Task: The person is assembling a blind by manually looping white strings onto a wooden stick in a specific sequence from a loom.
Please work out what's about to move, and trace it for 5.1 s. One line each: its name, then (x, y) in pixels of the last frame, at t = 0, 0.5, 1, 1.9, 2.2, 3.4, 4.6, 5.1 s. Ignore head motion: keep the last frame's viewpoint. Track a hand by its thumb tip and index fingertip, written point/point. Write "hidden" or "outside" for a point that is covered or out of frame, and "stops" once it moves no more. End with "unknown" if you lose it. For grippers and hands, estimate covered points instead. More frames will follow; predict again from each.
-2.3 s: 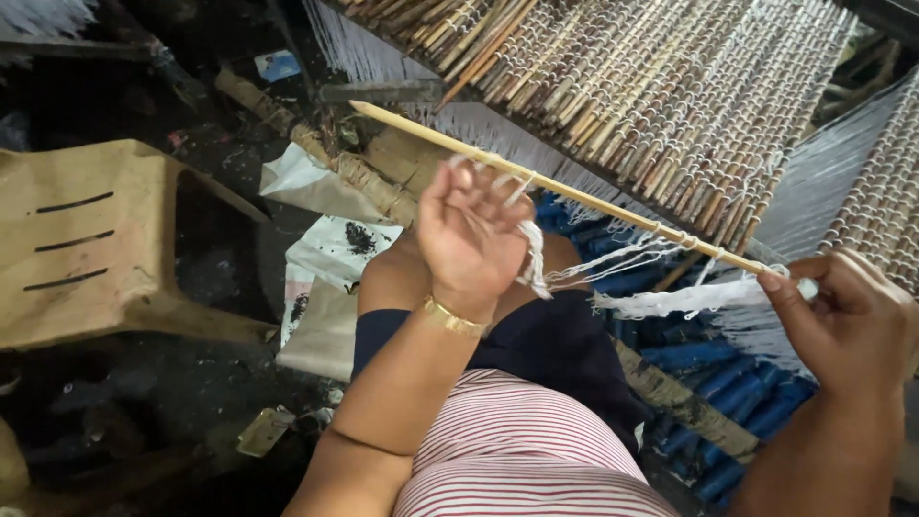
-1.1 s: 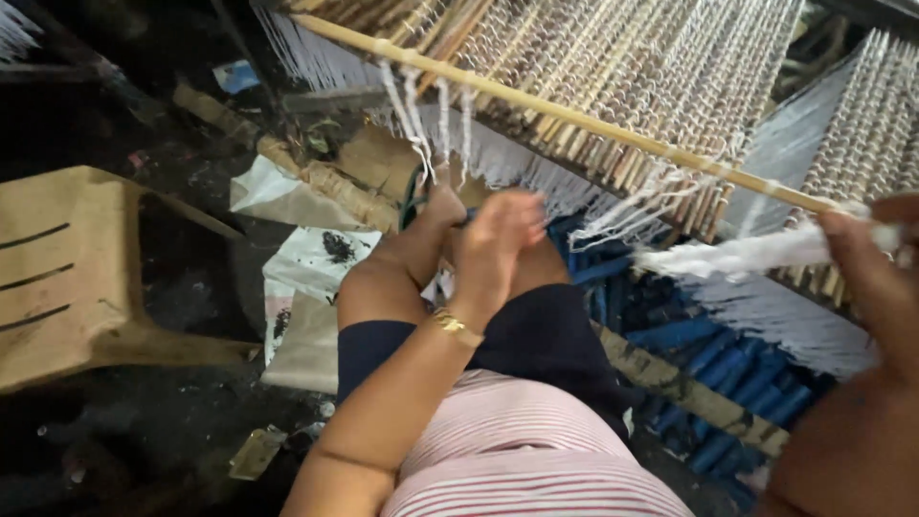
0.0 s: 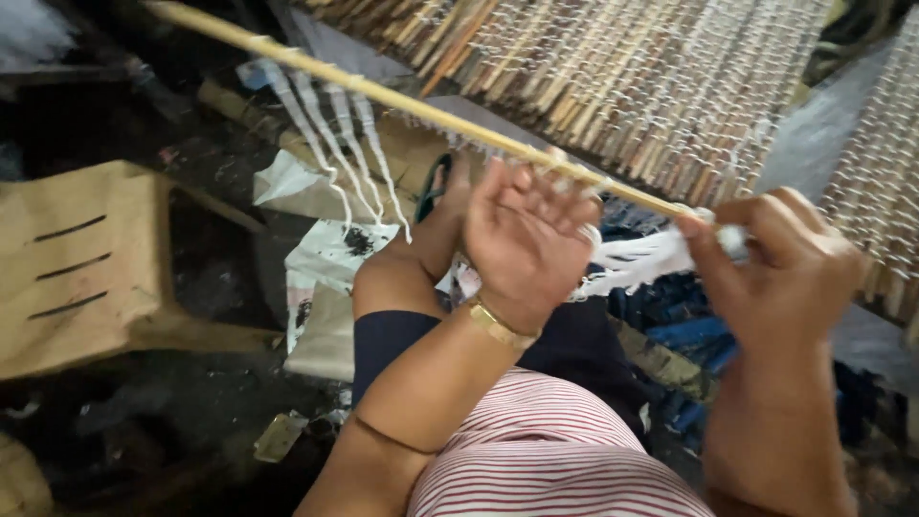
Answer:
long wooden stick: (438, 118) (489, 132) (540, 75) (403, 140) (398, 136) (391, 132) (367, 142) (355, 136)
bundle of white strings: (653, 256) (666, 239) (733, 250) (641, 292) (631, 276) stops
left hand: (502, 160)/(525, 194) (413, 143)/(426, 167) (394, 220)/(413, 231) (635, 288)/(636, 276) (569, 237)/(581, 245) (606, 271)/(588, 265) (585, 270)/(545, 261) (555, 253)/(532, 233)
right hand: (681, 211)/(715, 227) (725, 207)/(756, 223) (826, 186)/(851, 189) (658, 264)/(664, 250) (661, 258)/(680, 254) (637, 258)/(653, 249) (659, 251)/(661, 245) (658, 252)/(664, 248)

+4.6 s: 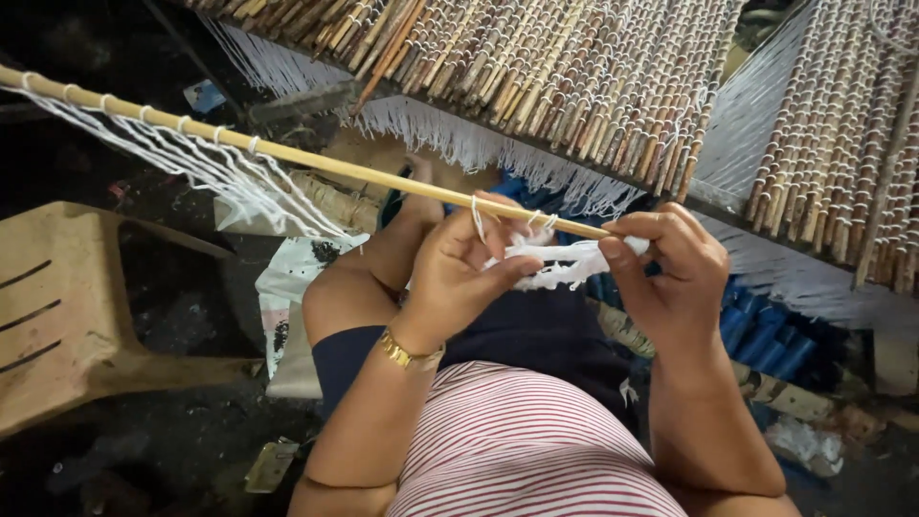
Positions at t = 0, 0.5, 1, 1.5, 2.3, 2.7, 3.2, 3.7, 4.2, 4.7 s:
long wooden stick: (294, 155) (282, 151) (275, 146) (343, 148) (459, 88) (334, 124) (312, 154) (301, 140) (302, 167) (297, 155)
bundle of white strings: (574, 258) (580, 261) (579, 262) (592, 237) (687, 229) (632, 232) (591, 249) stops
left hand: (535, 260)/(494, 255) (508, 246)/(483, 229) (451, 207)/(466, 237) (321, 195)/(343, 195) (374, 239)/(393, 262) (575, 230)/(587, 209) (537, 207)/(553, 220) (514, 206)/(531, 200) (581, 236)/(578, 253) (589, 275)/(522, 279)
right hand: (605, 231)/(608, 225) (605, 232)/(611, 228) (605, 231)/(610, 227) (654, 217)/(663, 218) (781, 167)/(783, 156) (718, 197)/(681, 180) (652, 217)/(620, 205) (639, 225)/(609, 209) (623, 233)/(599, 213) (626, 224)/(594, 204)

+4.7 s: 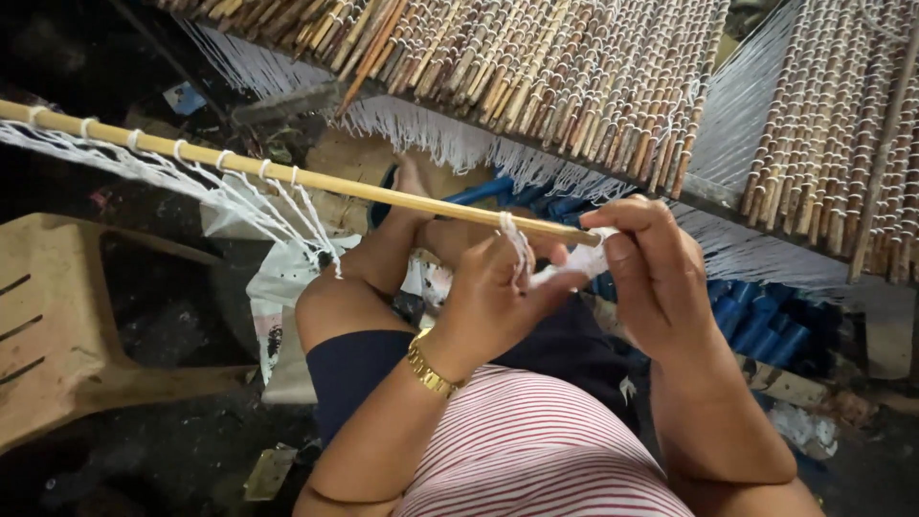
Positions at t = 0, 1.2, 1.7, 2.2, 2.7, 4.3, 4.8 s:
long wooden stick: (273, 171) (275, 155) (270, 168) (294, 175) (299, 169) hidden hidden
left hand: (581, 285)/(513, 291) (562, 278)/(561, 259) (512, 234)/(522, 234) (436, 228)/(450, 229) (473, 239)/(461, 223) (444, 263)/(454, 276) (516, 301)/(516, 298)
right hand: (619, 233)/(585, 212) (616, 233)/(581, 208) (603, 240)/(573, 213) (607, 243)/(608, 221) (606, 235)/(615, 213) unknown

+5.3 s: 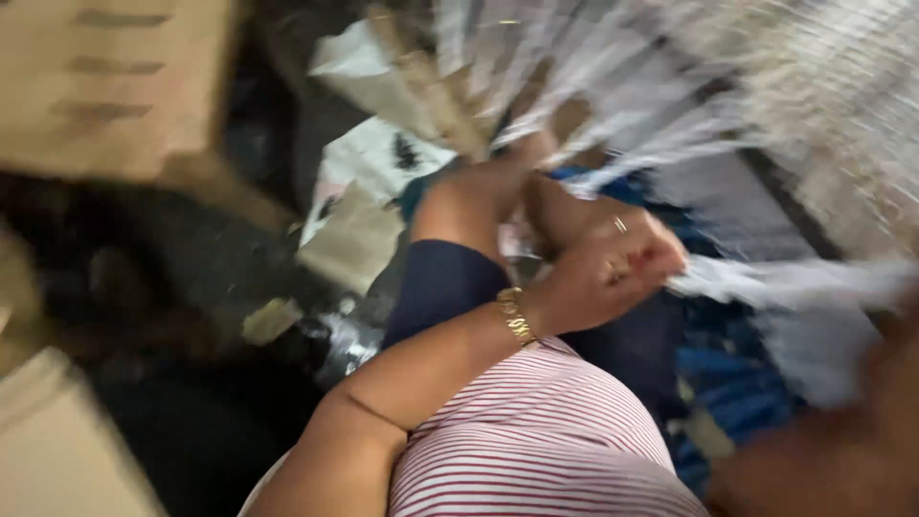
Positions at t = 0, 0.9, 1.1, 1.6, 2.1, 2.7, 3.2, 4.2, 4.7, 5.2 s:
long wooden stick: hidden (605, 35) (591, 32) (616, 28) (596, 46) (568, 40) (574, 43) (496, 41) (498, 60) (445, 81)
bundle of white strings: (790, 281) (794, 317) (769, 321) (760, 312) (747, 312) (771, 312) (789, 314) (735, 311) hidden hidden
left hand: (677, 263)/(673, 267) (768, 291)/(773, 295) (713, 218)/(723, 228) (770, 284)/(765, 284) (727, 223)/(741, 239) (762, 309)/(761, 299) (764, 329)/(723, 317) (725, 253)/(735, 244) (671, 188)/(697, 196) (622, 182)/(658, 185)
right hand: (901, 314)/(908, 291) (835, 324)/(828, 275) (825, 310)/(835, 281) (800, 302)/(813, 276) (801, 299)/(820, 272) (802, 306)/(816, 273) (850, 310)/(826, 270) (805, 322)/(776, 275) unknown

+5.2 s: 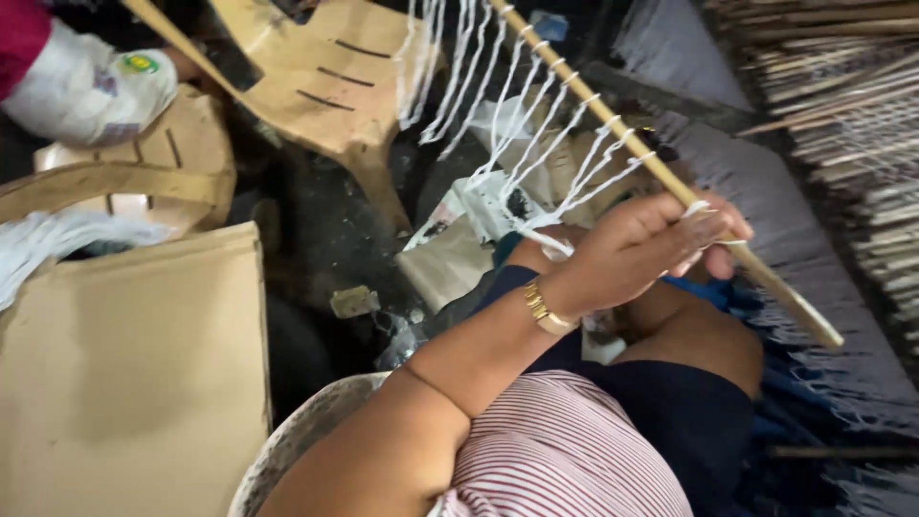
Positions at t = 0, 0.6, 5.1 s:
long wooden stick: (603, 115) (632, 134) (725, 163)
left hand: (717, 221)/(749, 237) (766, 277)/(790, 291) (794, 309)/(773, 337)
right hand: (793, 449)/(800, 454) (886, 410)/(881, 376) (871, 399)/(888, 380)

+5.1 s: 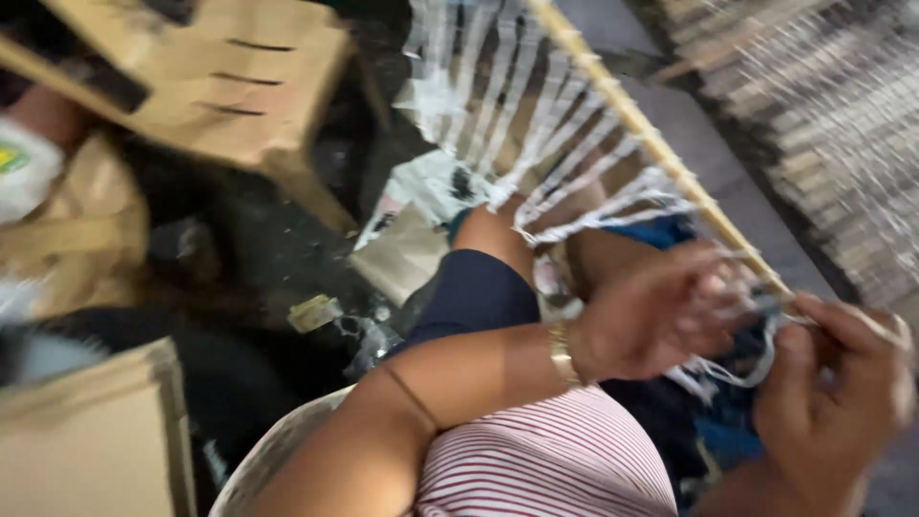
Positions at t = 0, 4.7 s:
left hand: (715, 259)/(700, 289) (710, 401)/(746, 377)

